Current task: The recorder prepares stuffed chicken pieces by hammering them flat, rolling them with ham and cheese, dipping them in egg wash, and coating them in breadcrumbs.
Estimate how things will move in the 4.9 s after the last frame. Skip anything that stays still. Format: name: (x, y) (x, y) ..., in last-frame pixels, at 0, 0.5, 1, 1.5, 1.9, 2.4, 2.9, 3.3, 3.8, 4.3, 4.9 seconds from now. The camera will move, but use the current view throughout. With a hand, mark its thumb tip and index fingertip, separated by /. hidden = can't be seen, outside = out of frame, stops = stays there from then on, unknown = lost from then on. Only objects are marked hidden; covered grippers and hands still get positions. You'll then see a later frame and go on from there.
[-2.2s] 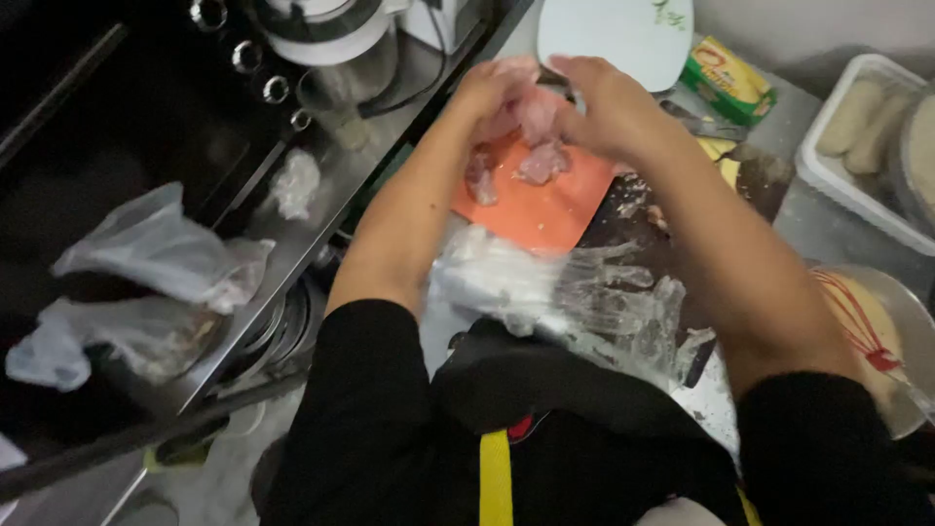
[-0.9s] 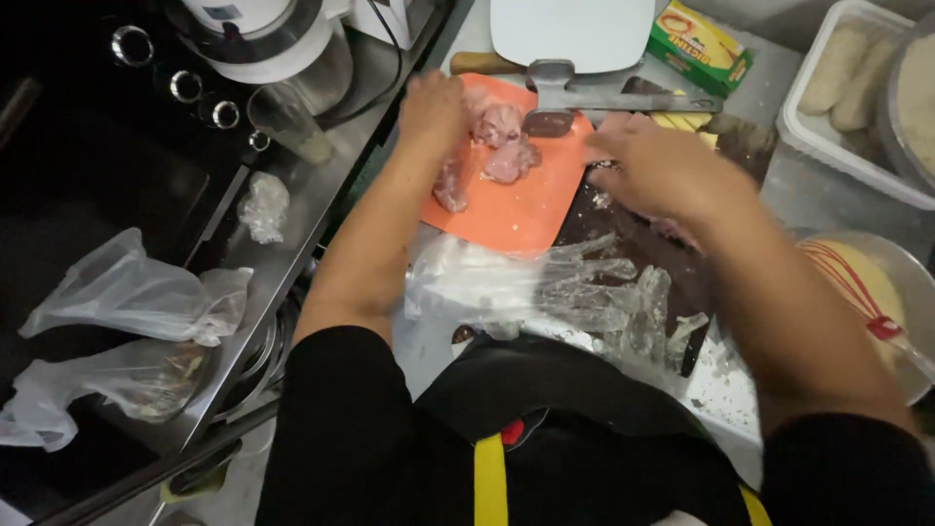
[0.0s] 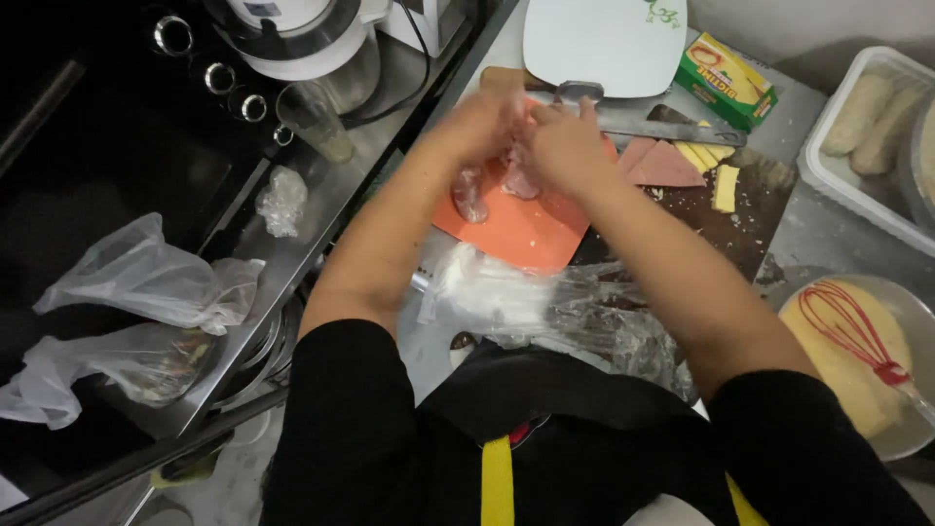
metal meat mallet: (628, 123) (628, 123) (594, 130) (617, 162) (716, 146) (799, 154) (845, 170) (839, 164) (834, 176) (760, 163) (578, 134)
stuffed chicken roll: (678, 248) (678, 248) (678, 248) (678, 248) (678, 248) (698, 274) (692, 249) (638, 224) (635, 222) (610, 253) (545, 271)
flattened raw chicken piece: (511, 105) (505, 119) (489, 146) stops
small raw chicken piece: (517, 134) (508, 146) (530, 175) (523, 173) (528, 187) (517, 188) stops
left hand: (506, 120)/(509, 94) (491, 161)/(488, 139) (518, 191)/(523, 164) (510, 166)/(509, 161) (521, 189)/(517, 182) (706, 286)/(724, 276) (702, 260)/(697, 250) (649, 219)/(665, 213) (658, 225)/(664, 221) (632, 232)/(637, 236) (546, 246)/(552, 246)
right hand: (528, 148)/(529, 125) (516, 143)/(526, 128) (644, 154)/(645, 125) (641, 161)/(654, 139) (707, 149)/(711, 124) (803, 181)/(796, 158) (854, 212)/(846, 192) (854, 211)/(839, 197) (845, 241)/(832, 222) (772, 232)/(772, 204) (600, 190)/(599, 159)

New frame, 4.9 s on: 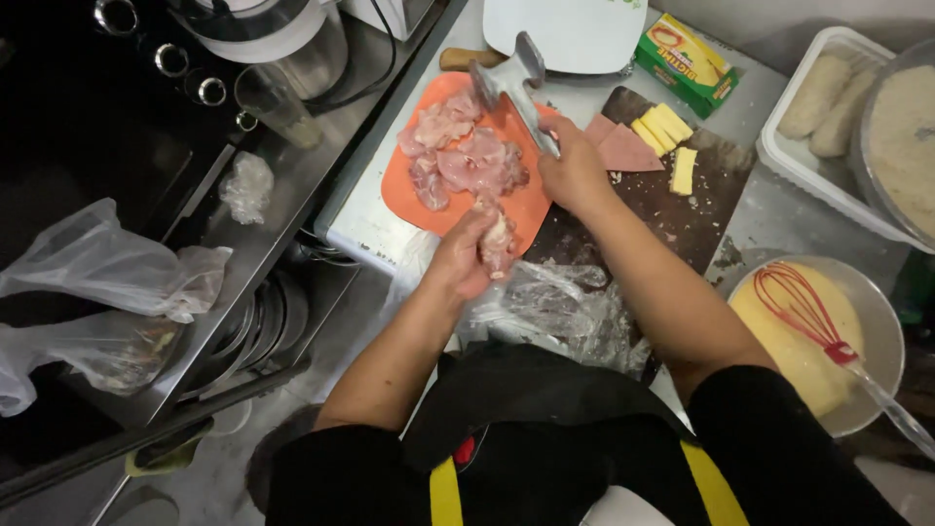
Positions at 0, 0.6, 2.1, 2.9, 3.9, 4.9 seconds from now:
metal meat mallet: (520, 96) (526, 110) (525, 130) stops
stuffed chicken roll: (497, 240) (506, 210) (509, 190) (614, 197) (599, 264) (637, 235)
left hand: (489, 211)/(497, 211) (493, 173)/(503, 183) (478, 166)/(502, 154) (621, 242)/(611, 194) (576, 281)/(616, 264) (626, 254)/(648, 234)
right hand: (546, 155)/(546, 124) (536, 184)/(540, 160) (509, 173)/(508, 142) (629, 235)/(595, 201) (711, 289)/(650, 272) (833, 277)/(742, 207)

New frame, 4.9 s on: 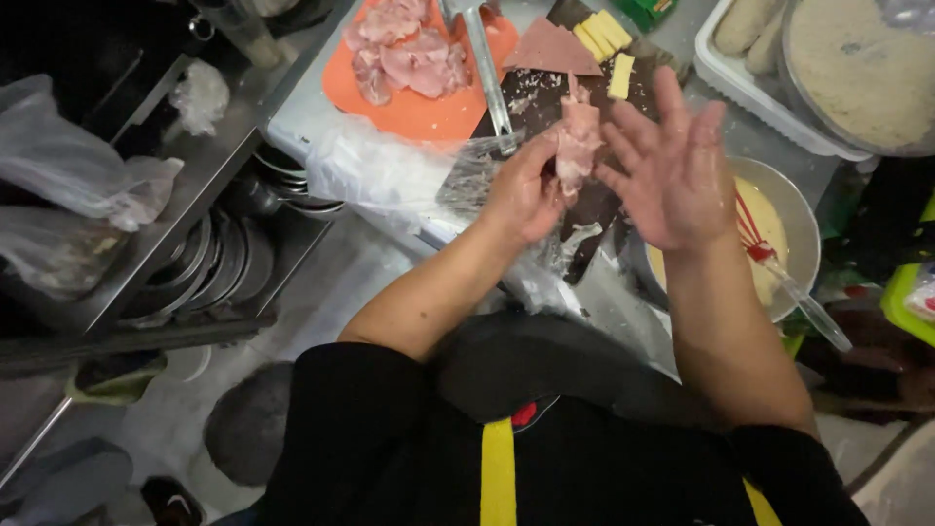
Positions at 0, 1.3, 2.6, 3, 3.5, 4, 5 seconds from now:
stuffed chicken roll: (576, 143) (790, 243) (708, 229) (688, 250) (684, 256) (701, 234) (682, 220)
clear plastic gloves: (489, 183) (520, 189) (528, 188) (533, 185) (533, 185) (533, 185) (505, 196)
left hand: (550, 135)/(573, 118) (546, 258)/(567, 231) (529, 248)/(548, 206) (561, 242)/(568, 197) (565, 256)/(573, 213) (541, 246)/(547, 199) (498, 213)/(517, 188)
right hand: (716, 113)/(653, 78) (824, 226)/(801, 209) (707, 243)/(715, 213) (692, 265)/(689, 242) (688, 261)/(676, 244) (715, 229)/(708, 209) (692, 241)/(685, 213)

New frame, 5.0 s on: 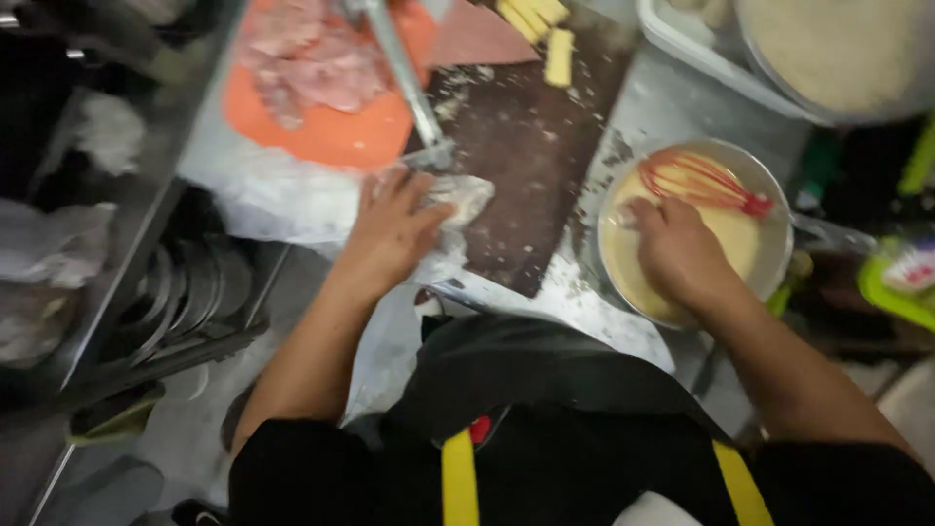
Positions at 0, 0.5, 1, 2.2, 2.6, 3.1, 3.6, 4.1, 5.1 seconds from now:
stuffed chicken roll: (631, 216) (638, 230) (693, 243) (679, 233) (610, 140) (440, 195) (486, 192) (497, 174) (495, 160)
metal bowl of breadcrumbs: (839, 47) (839, 47) (839, 47) (636, 46) (498, 138) (486, 146) stops
clear plastic gloves: (446, 205) (437, 194) (353, 157) stops
left hand: (431, 235)/(446, 208) (416, 215)/(422, 199) (380, 142)/(359, 105) (508, 87)/(505, 28) (414, 193)/(404, 147) (412, 182)/(392, 141) (473, 202)/(473, 176) (480, 195)/(477, 173) (485, 166)/(478, 153)
right hand: (643, 238)/(633, 208) (649, 246)/(639, 225) (692, 244)/(691, 215) (681, 240)/(680, 220) (601, 169)/(595, 132) (472, 215)/(459, 181) (502, 214)/(489, 169) (514, 188)/(504, 161) (507, 170)/(493, 143)

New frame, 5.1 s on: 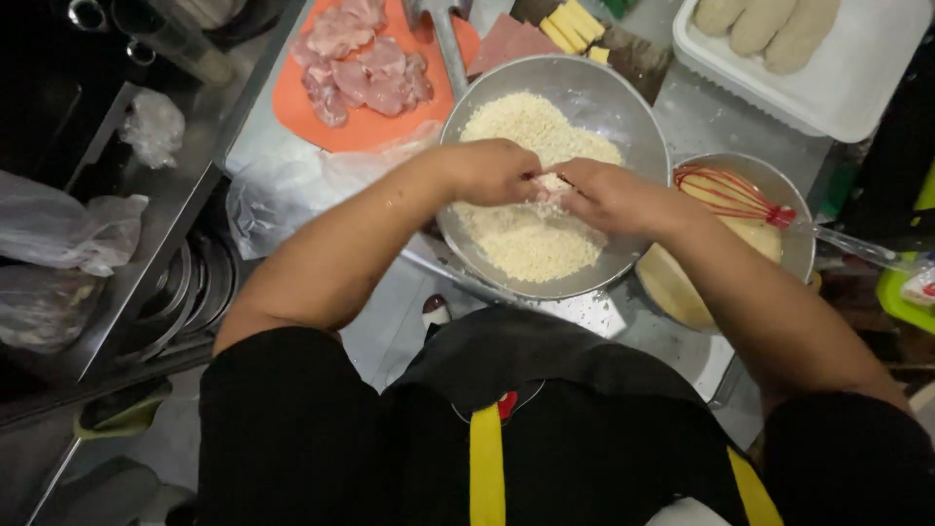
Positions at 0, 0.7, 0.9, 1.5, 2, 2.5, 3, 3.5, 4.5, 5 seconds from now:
stuffed chicken roll: (548, 190) (542, 202) (542, 203) (541, 194) (541, 199) (536, 214) (536, 204) (540, 202) (541, 207) (536, 212)
left hand: (538, 196)/(528, 182) (533, 214)/(529, 182) (536, 194)/(530, 186) (523, 211)/(525, 171) (530, 210)/(532, 177) (521, 204)/(512, 182) (518, 222)/(527, 169) (522, 198)/(528, 181) (527, 206)/(526, 193) (512, 231)/(513, 199)
right hand: (561, 201)/(547, 174) (548, 221)/(547, 176) (552, 212)/(551, 180) (560, 222)/(549, 170) (544, 215)/(548, 178) (566, 199)/(557, 183) (542, 230)/(538, 171) (545, 221)/(542, 183) (545, 223)/(545, 186) (558, 218)/(540, 196)

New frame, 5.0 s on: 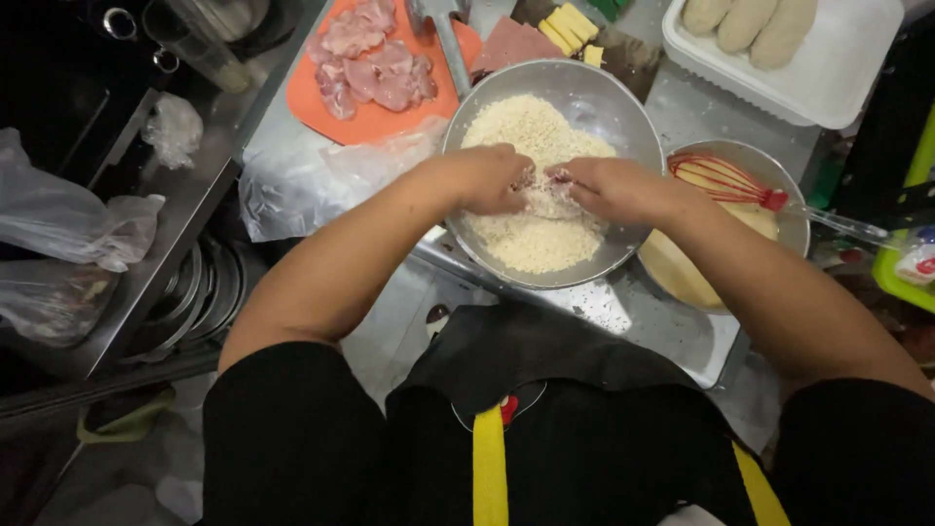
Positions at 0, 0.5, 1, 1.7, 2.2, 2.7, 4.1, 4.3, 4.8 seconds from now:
stuffed chicken roll: (545, 194) (541, 198) (545, 191) (543, 187) (524, 185) (527, 159) (564, 151) (563, 152) (533, 165)
left hand: (522, 212)/(523, 184) (529, 206)/(530, 176) (526, 208)/(524, 177) (532, 190)/(532, 169) (505, 184)/(499, 173) (488, 115)/(522, 113) (540, 130)/(546, 114) (537, 131)/(537, 103) (489, 116)/(525, 106)
right hand: (567, 198)/(548, 179) (548, 216)/(548, 173) (567, 211)/(549, 170) (551, 207)/(555, 178) (531, 221)/(527, 174) (551, 159)/(541, 125) (607, 123)/(542, 119) (614, 116)/(553, 117) (590, 120)/(561, 100)

